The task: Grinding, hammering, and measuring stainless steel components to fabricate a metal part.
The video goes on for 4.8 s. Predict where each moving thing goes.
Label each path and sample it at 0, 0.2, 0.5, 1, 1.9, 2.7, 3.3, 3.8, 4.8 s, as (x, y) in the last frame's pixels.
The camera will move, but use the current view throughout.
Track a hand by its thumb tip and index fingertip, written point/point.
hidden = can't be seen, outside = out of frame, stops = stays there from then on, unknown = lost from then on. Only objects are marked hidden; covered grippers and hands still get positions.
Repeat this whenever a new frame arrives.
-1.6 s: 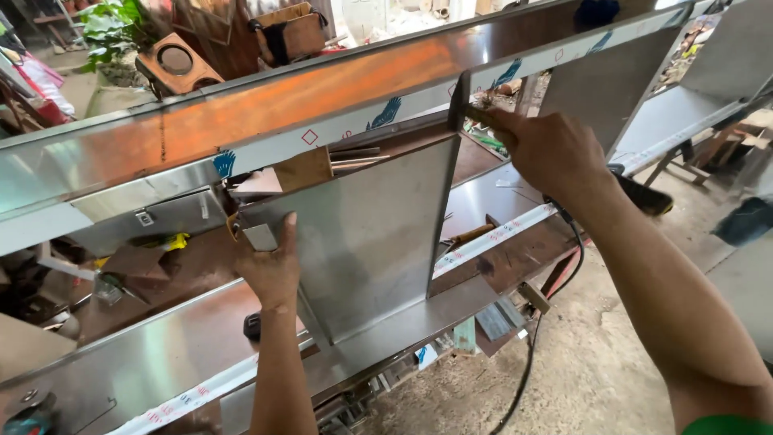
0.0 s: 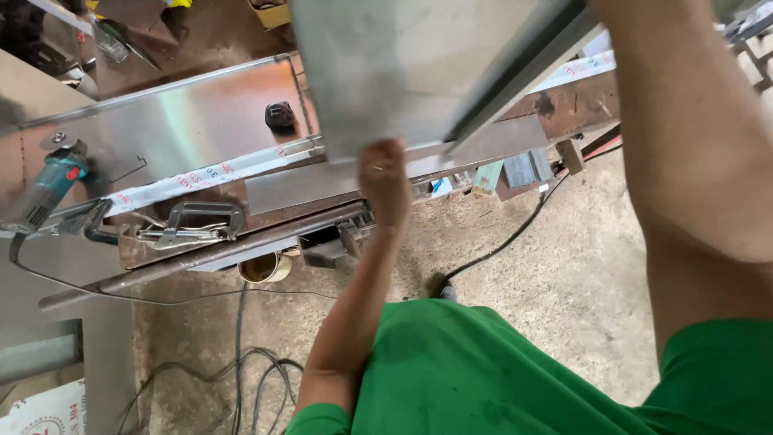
folded stainless steel panel: (417, 60) (418, 64) (427, 90) (430, 88) (428, 86) (421, 81) (414, 80) (420, 70) (430, 69)
left hand: (400, 142)/(398, 146) (374, 66)/(295, 61) (364, 16)/(322, 12) outside outside outside outside outside outside

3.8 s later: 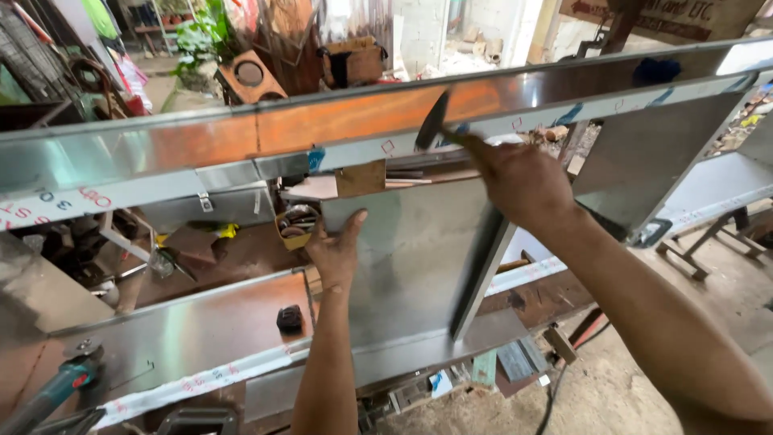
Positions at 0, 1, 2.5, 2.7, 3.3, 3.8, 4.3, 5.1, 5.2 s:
yellow-handled hammer: (469, 144) (528, 135) (605, 226) (539, 365) (562, 314) (542, 314) stops
folded stainless steel panel: (408, 260) (407, 261) (392, 256) (385, 256) (388, 264) (339, 342) (306, 348) (235, 347) (231, 352)
left hand: (361, 217)/(348, 210) (356, 218)/(342, 210) (343, 218)/(322, 214) (343, 231)/(320, 221) (357, 227)/(330, 229) (264, 307)/(275, 323) (230, 324)/(196, 326) outside outside
right hand: (480, 175)/(453, 153) (529, 154)/(520, 129) (600, 233)/(592, 219) (534, 365)/(531, 364) (553, 314)/(551, 320) (510, 329)/(503, 300) (430, 364)/(420, 349) (272, 326)/(276, 328) (266, 327)/(270, 329)

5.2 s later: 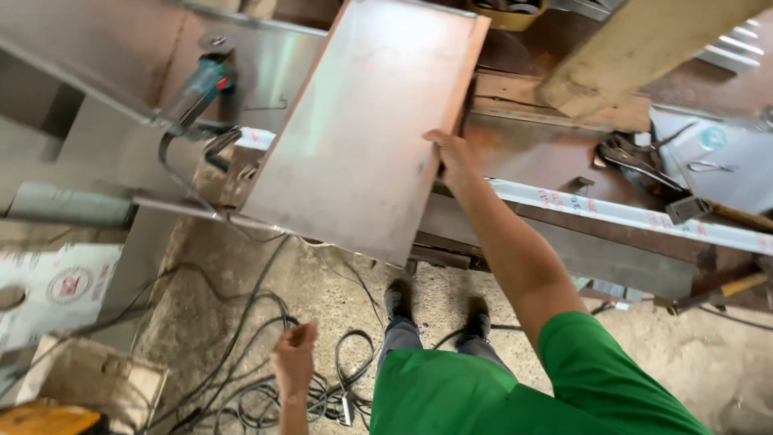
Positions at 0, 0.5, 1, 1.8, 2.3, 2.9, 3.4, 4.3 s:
folded stainless steel panel: (368, 127) (363, 132) (345, 130) (329, 143) stops
black tape measure: hidden hidden hidden (471, 169) (590, 295) (673, 299) (614, 277) (489, 267)
looped wire scriber: (710, 168) (710, 168) (710, 168) (710, 168) (710, 168) (733, 149) (756, 129) (482, 238)
left hand: (314, 319)/(310, 327) (329, 242)/(342, 230) (281, 252)/(305, 241) (435, 257)/(439, 260) (555, 262)/(579, 284) (643, 274)/(652, 270) (602, 249)/(611, 255) (450, 245)/(467, 233)
right hand: (426, 135)/(427, 136) (448, 154)/(445, 173) (424, 153)/(433, 116) (453, 189)/(454, 168) (608, 281)/(601, 268) (703, 156)/(700, 142) (717, 140)/(712, 144) (492, 283)/(474, 247)

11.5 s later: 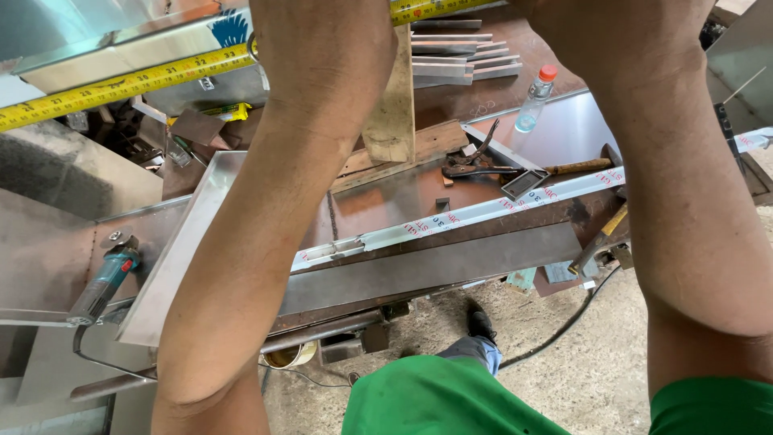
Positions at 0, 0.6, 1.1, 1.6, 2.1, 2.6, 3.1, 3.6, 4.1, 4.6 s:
black tape measure: hidden (490, 254) (493, 303) (543, 296) (488, 277) (515, 247) (534, 238) (553, 230) stops
steel try square: (513, 160) (513, 160) (513, 160) (513, 160) (513, 160) (513, 160) (513, 160) (503, 160) (510, 186) (385, 285)

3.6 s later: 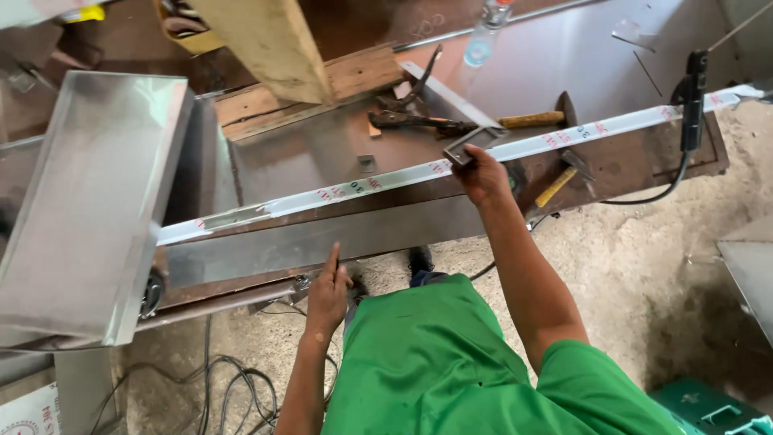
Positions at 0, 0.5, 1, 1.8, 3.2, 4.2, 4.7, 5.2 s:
looped wire scriber: hidden hidden hidden hidden (227, 73) (224, 56) (227, 62) (175, 71)
steel try square: (461, 109) (445, 179) (275, 308) (253, 220) outside outside outside outside
left hand: (344, 268)/(338, 245) (370, 282)/(361, 256) (291, 349)/(277, 341) (283, 310)/(265, 292) (148, 108)/(117, 14) (136, 102)/(104, 7) (81, 73)/(87, 14) (55, 76)/(80, 15)
right hand: (470, 145)/(468, 146) (424, 277)/(427, 267) (307, 297)/(280, 289) (340, 303)/(326, 279) (179, 64)/(178, 18) (205, 50)/(204, 21) (212, 54)/(216, 29) (185, 84)/(156, 29)

